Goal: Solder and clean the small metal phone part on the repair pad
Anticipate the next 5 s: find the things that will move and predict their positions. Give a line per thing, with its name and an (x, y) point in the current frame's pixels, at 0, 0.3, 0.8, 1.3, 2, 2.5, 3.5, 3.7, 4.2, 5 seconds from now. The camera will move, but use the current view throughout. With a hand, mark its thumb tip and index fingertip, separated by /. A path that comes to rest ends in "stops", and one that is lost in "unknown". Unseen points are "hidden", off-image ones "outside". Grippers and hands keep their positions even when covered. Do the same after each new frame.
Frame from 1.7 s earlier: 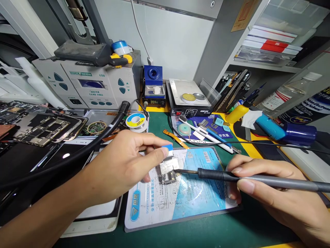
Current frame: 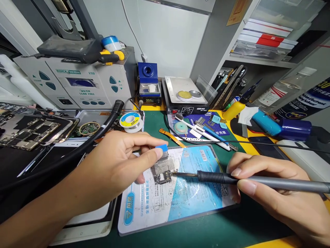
black soldering iron: (242, 180) (242, 180) (242, 180) (241, 179) (239, 165) (238, 165) (238, 165) (238, 165) (239, 167) (237, 169)
right hand: (232, 180)/(237, 183) (233, 181)/(239, 184) (231, 179)/(237, 182) (229, 178)/(234, 180) (233, 166)/(230, 164) (228, 160)/(226, 162) (232, 166)/(227, 164) (230, 164)/(227, 164) (231, 166)/(228, 165) (229, 169)/(225, 165)

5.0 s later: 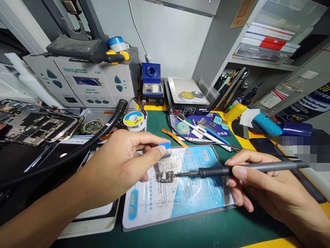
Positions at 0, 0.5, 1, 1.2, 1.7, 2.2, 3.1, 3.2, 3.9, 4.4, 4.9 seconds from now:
right hand: (231, 169)/(227, 165) (234, 171)/(229, 169) (231, 167)/(228, 168) (230, 169)/(227, 169) (230, 170)/(227, 169) (230, 168)/(228, 167) (233, 164)/(231, 166) stops

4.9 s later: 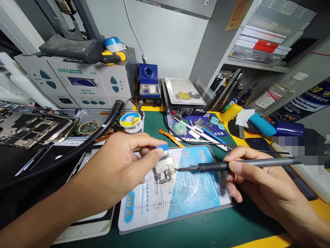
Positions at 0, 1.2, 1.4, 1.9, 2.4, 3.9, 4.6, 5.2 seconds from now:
black soldering iron: (237, 165) (235, 166) (233, 167) (233, 167) (232, 166) (279, 152) (275, 154) (285, 148)
metal clip with blue handle: (163, 157) (163, 157) (163, 157) (164, 157) (164, 157) (176, 219) (147, 181) (178, 161)
small metal phone part: (164, 176) (165, 176) (165, 176) (164, 176) (164, 176) (185, 177) stops
left hand: (167, 150)/(165, 149) (167, 150)/(167, 151) (167, 149)/(167, 150) (170, 150)/(168, 150) (173, 150)/(168, 150) outside (136, 194)/(136, 173) (186, 155)/(175, 154)
right hand: (228, 165)/(228, 166) (229, 167)/(227, 167) (228, 170)/(226, 167) (227, 169)/(225, 166) (227, 169)/(222, 165) (257, 145)/(263, 150) (252, 147)/(257, 154) (263, 139)/(273, 150)

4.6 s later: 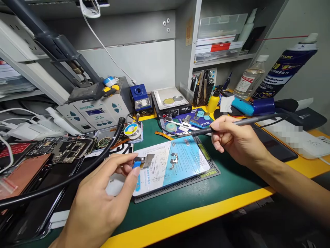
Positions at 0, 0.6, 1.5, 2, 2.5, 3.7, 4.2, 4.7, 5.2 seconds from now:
black soldering iron: (225, 127) (233, 121) (236, 120) (225, 124) (221, 126) (212, 112) (205, 124) (202, 126) (198, 128)
metal clip with blue handle: (143, 162) (165, 148) (167, 149) (149, 157) (149, 160) (154, 146) (156, 152) (159, 154) (161, 154)
small metal phone part: (174, 160) (174, 160) (174, 160) (164, 153) (164, 153) (165, 134) (166, 138) stops
left hand: (136, 169)/(135, 158) (167, 142)/(164, 145) (164, 145)/(162, 150) (150, 154)/(144, 157) (149, 160)/(145, 154) (152, 149)/(149, 148) (156, 154)/(153, 153) (156, 156)/(155, 154) (165, 159)/(162, 162)
right hand: (211, 126)/(215, 129) (219, 119)/(227, 124) (222, 118)/(231, 124) (215, 122)/(224, 128) (211, 124)/(219, 129) (172, 116)/(172, 107) (168, 128)/(167, 120) (170, 131)/(171, 124) (168, 128)/(171, 122)

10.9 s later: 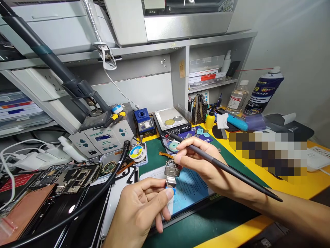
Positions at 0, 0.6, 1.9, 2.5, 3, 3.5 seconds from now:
black soldering iron: (201, 153) (200, 153) (205, 152) (221, 127) (201, 138) (205, 142)
metal clip with blue handle: (171, 179) (171, 179) (168, 176) (161, 184) (164, 188) (167, 191)
small metal phone part: (172, 164) (172, 163) (169, 161) (167, 169) (166, 173) (166, 177)
left hand: (176, 186)/(171, 187) (177, 187)/(171, 188) (174, 183)/(170, 185) (166, 186)/(161, 192) unknown
right hand: (177, 157)/(179, 151) (176, 158)/(178, 152) (177, 154)/(175, 146) (216, 114)/(197, 121) (195, 139)/(195, 141) (198, 140)/(197, 145)

